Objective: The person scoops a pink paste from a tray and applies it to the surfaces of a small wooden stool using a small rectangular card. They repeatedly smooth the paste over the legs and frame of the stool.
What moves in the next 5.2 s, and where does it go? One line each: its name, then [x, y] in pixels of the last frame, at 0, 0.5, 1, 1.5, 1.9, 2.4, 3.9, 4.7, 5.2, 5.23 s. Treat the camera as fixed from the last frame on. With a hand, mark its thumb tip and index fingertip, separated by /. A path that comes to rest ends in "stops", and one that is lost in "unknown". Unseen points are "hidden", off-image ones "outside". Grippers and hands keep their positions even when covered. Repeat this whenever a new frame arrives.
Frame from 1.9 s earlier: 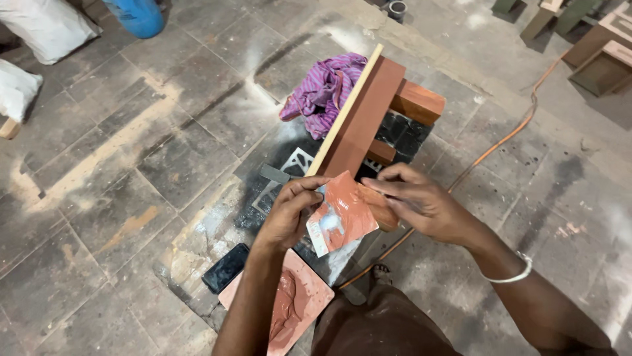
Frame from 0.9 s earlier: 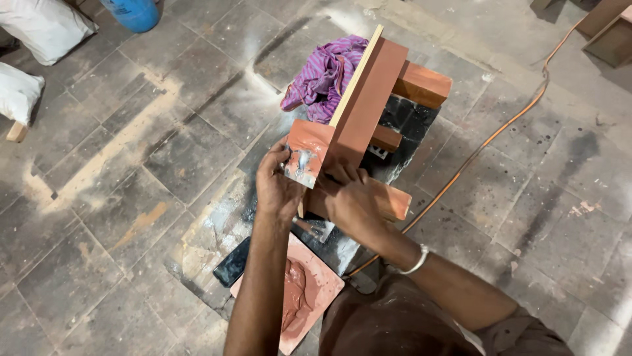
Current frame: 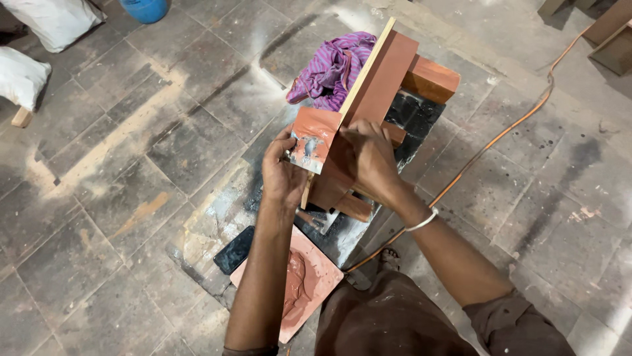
small rectangular putty card: [313, 139] [319, 194] [354, 222] [387, 197] [384, 211] [299, 195] [435, 107] [394, 111] [387, 114] [386, 115]
left hand: [291, 141]/[304, 119] [294, 189]/[302, 168] [331, 205]/[343, 185] [359, 190]/[364, 170] [359, 213]/[356, 191] [282, 209]/[270, 188] [411, 107]/[410, 93] [376, 115]/[371, 101] [368, 116]/[364, 103] [367, 117]/[363, 104]
right hand: [356, 148]/[343, 132] [382, 183]/[353, 152] [404, 214]/[369, 188] [410, 160]/[376, 148] [415, 187]/[380, 177] [343, 182]/[315, 171] [468, 73]/[438, 62] [377, 39]/[366, 15] [376, 41]/[364, 25] [376, 43]/[364, 25]

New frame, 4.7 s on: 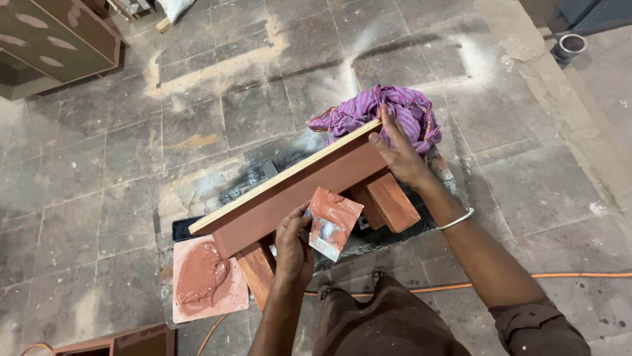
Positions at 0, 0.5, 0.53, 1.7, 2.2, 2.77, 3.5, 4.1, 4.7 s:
small rectangular putty card: [332, 222] [324, 220] [323, 221] [295, 234] [282, 253] [273, 270] [276, 281] [264, 290] [280, 258]
left hand: [305, 218]/[317, 199] [297, 214]/[312, 196] [296, 213]/[311, 196] [268, 225]/[285, 207] [257, 246]/[274, 223] [243, 262]/[261, 240] [251, 266]/[270, 246] [242, 285]/[262, 260] [260, 242]/[274, 230]
right hand: [370, 137]/[382, 103] [376, 136]/[378, 112] [377, 137]/[378, 112] [360, 148]/[370, 110] [294, 237]/[260, 212] [267, 316]/[259, 243] [312, 279]/[272, 274] [303, 269]/[288, 257] [320, 285]/[281, 265]

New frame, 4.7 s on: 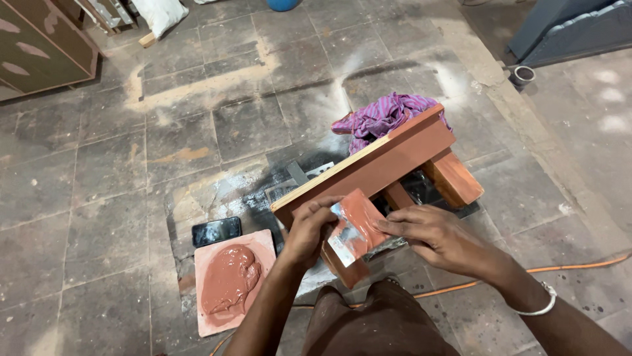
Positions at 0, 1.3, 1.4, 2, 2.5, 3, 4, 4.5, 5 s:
small rectangular putty card: [357, 227] [273, 207] [269, 214] [267, 240] [267, 255] [345, 283] [277, 255] [247, 252] [248, 256]
left hand: [336, 213]/[347, 201] [255, 213]/[256, 199] [247, 218]/[252, 197] [244, 245]/[250, 218] [247, 262]/[251, 240] [317, 274]/[329, 254] [252, 255]/[264, 233] [227, 250]/[241, 230] [226, 254]/[242, 233]
right hand: [411, 245]/[377, 224] [349, 189]/[353, 147] [365, 167]/[374, 128] [392, 151]/[408, 112] [306, 231]/[305, 178] [397, 274]/[363, 259] [345, 206]/[349, 169] [325, 221]/[325, 176] [285, 247]/[301, 189]

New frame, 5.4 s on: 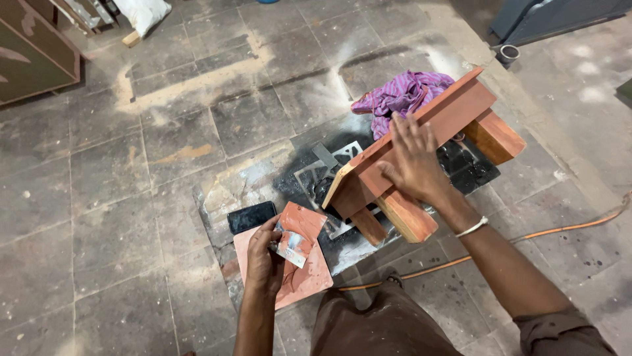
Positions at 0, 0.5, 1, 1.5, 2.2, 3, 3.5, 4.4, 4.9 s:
small rectangular putty card: [298, 233] [294, 241] [324, 256] [303, 240] [338, 235] [452, 217] [479, 214] [470, 233] [463, 236]
left hand: [276, 233]/[287, 214] [272, 241]/[280, 221] [304, 245]/[315, 228] [288, 236]/[300, 216] [316, 231]/[326, 211] [426, 209]/[429, 192] [449, 207]/[452, 187] [440, 222]/[445, 211] [434, 229]/[438, 214]
right hand: [379, 162]/[395, 117] [338, 214]/[336, 170] [339, 237]/[310, 221] [367, 226]/[331, 205] [430, 143]/[407, 116] [499, 129]/[483, 96] [506, 198]/[490, 165] [483, 232]/[447, 212] [535, 249]/[497, 250]

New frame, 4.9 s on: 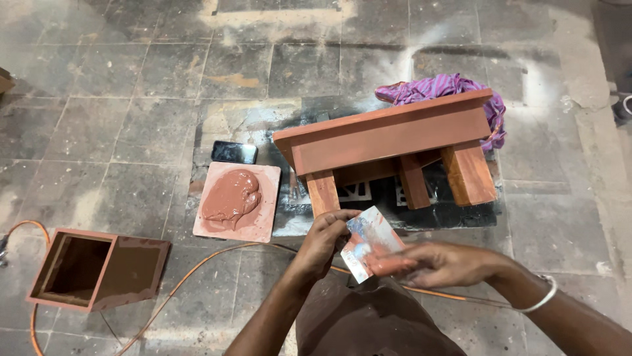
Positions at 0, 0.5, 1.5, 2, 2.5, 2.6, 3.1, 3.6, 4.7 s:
small rectangular putty card: [371, 244] [404, 253] [411, 227] [419, 237] [412, 235] [418, 240] [399, 191] [416, 180] [322, 193]
left hand: [346, 225]/[362, 215] [378, 228]/[398, 216] [381, 212]/[408, 195] [389, 216]/[419, 201] [388, 212]/[412, 197] [393, 212]/[418, 198] [373, 196]/[376, 171] [282, 184]/[251, 159] [311, 184]/[272, 142]
right hand: [413, 286]/[376, 267] [422, 244]/[402, 201] [456, 208]/[428, 179] [425, 263]/[431, 174] [450, 250]/[441, 181] [435, 254]/[433, 185] [420, 230]/[403, 201] [428, 190]/[415, 180] [335, 213]/[319, 178]

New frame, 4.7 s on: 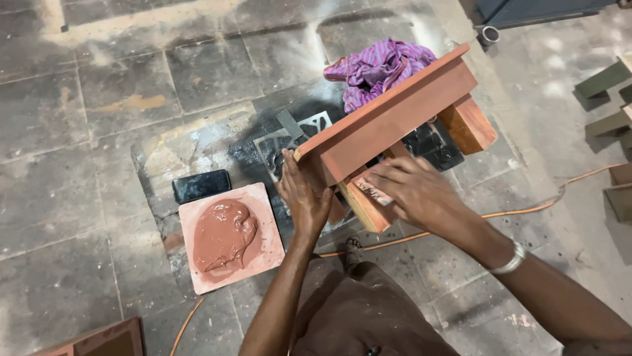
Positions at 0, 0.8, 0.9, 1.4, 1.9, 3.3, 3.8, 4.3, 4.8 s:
small rectangular putty card: [375, 188] [371, 186] [371, 189] [399, 198] [380, 190] [553, 156] [513, 104] [490, 66] [465, 65]
small wooden stool: [395, 131] [395, 131] [395, 131] [395, 131] [395, 131] [407, 105] [399, 109] [392, 108] [384, 112]
left hand: [334, 185]/[284, 154] [335, 185]/[287, 153] [334, 185]/[288, 152] [330, 191]/[288, 152] [333, 193]/[287, 155] [421, 97]/[392, 39] [437, 95]/[438, 46] [415, 80]/[427, 36] [425, 110]/[414, 47]
right hand: [394, 202]/[369, 174] [381, 202]/[359, 174] [382, 205]/[359, 175] [406, 210]/[382, 190] [397, 199]/[381, 177] [559, 159]/[549, 140] [522, 114]/[513, 98] [493, 81]/[490, 54] [485, 70]/[470, 55]

